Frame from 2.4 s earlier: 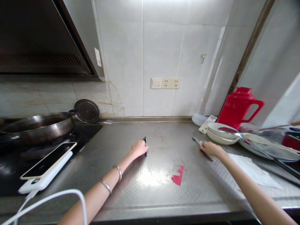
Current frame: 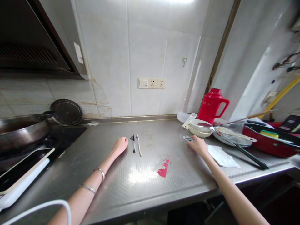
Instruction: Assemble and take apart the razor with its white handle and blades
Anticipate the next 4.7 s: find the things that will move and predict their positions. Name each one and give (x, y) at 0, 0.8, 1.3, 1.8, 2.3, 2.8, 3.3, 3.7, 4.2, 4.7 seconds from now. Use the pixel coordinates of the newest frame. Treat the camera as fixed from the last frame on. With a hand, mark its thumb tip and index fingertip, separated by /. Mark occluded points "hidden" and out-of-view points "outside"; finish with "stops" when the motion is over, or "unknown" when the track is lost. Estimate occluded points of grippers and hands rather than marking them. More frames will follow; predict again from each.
clear pack of razor blades: (188, 138) (188, 138) (166, 136) (146, 140) (144, 141) stops
left hand: (126, 139)/(127, 143) (126, 140)/(127, 144) (126, 141)/(127, 144) (126, 141)/(127, 144) (126, 141)/(127, 144) (126, 141)/(127, 144) (126, 141)/(127, 144) (119, 138)/(120, 140) (121, 139)/(121, 140) (121, 140)/(120, 137)
right hand: (189, 141)/(192, 138) (187, 140)/(190, 138) (165, 139)/(167, 136) (145, 143)/(147, 139) (142, 144)/(146, 139) (146, 144)/(145, 137) (146, 143)/(146, 136) (151, 139)/(150, 136) (146, 145)/(145, 138) (154, 136)/(153, 133)

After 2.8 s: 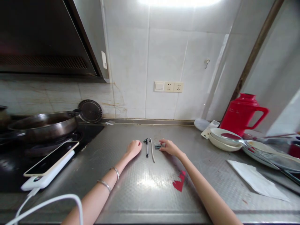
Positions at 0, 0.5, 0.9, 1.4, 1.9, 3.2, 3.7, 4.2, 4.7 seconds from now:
left hand: (140, 144)/(140, 147) (140, 144)/(140, 147) (133, 139)/(133, 142) (134, 141)/(134, 142) (134, 141)/(133, 138) (134, 142)/(134, 139) (134, 142)/(134, 139) (149, 143)/(146, 144) (149, 144)/(146, 144)
right hand: (160, 150)/(159, 141) (160, 148)/(159, 141) (165, 145)/(164, 141) (159, 150)/(158, 142) (168, 142)/(167, 138) (174, 143)/(173, 141) stops

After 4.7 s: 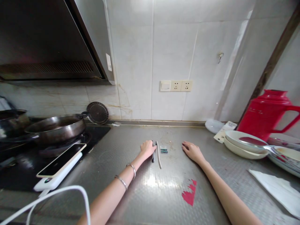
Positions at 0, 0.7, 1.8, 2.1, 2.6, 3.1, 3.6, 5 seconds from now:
black and silver razor: (153, 151) hidden (147, 143) (146, 143) (147, 141) (149, 142) (149, 142) (156, 142)
white toothbrush-like handle: (158, 154) (158, 154) (158, 154) (158, 154) (158, 154) (158, 154) (158, 152) (167, 138)
right hand: (183, 147)/(182, 145) (183, 147)/(182, 144) (183, 147)/(182, 144) (183, 147)/(182, 144) (184, 146)/(182, 144) (160, 150)/(164, 155) (157, 158)/(161, 161) (174, 140)/(171, 139)

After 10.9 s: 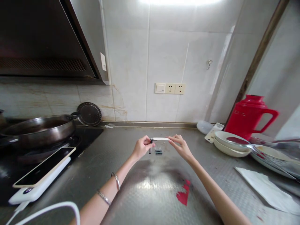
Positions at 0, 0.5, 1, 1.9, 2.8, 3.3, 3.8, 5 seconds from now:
white toothbrush-like handle: (162, 139) (165, 138) (165, 138) (164, 138) (162, 139) (162, 138) (165, 134) (158, 150)
left hand: (155, 145)/(150, 144) (155, 145)/(150, 143) (155, 145)/(150, 144) (155, 146)/(151, 145) (155, 146)/(151, 145) (156, 146)/(151, 145) (154, 142)/(150, 142) (149, 143)/(150, 146)
right hand: (170, 141)/(167, 138) (172, 140)/(168, 138) (172, 140)/(169, 137) (171, 140)/(167, 138) (170, 141)/(167, 138) (170, 141)/(166, 138) (171, 139)/(168, 137) (159, 161)/(158, 151)

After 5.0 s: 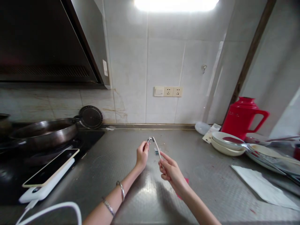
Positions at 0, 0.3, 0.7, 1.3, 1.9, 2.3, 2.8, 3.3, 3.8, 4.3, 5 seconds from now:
left hand: (149, 143)/(151, 146) (150, 144)/(151, 147) (152, 145)/(153, 147) (152, 145)/(153, 147) (153, 147)/(154, 146) (153, 146)/(153, 146) (154, 147)/(155, 147) stops
right hand: (159, 160)/(158, 151) (161, 157)/(159, 150) (161, 158)/(160, 151) (158, 161)/(157, 154) (158, 163)/(158, 155) (157, 165)/(157, 157) (158, 163)/(159, 155) (159, 162)/(159, 153) (159, 163)/(159, 154) (159, 165)/(159, 157) (162, 164)/(162, 155)

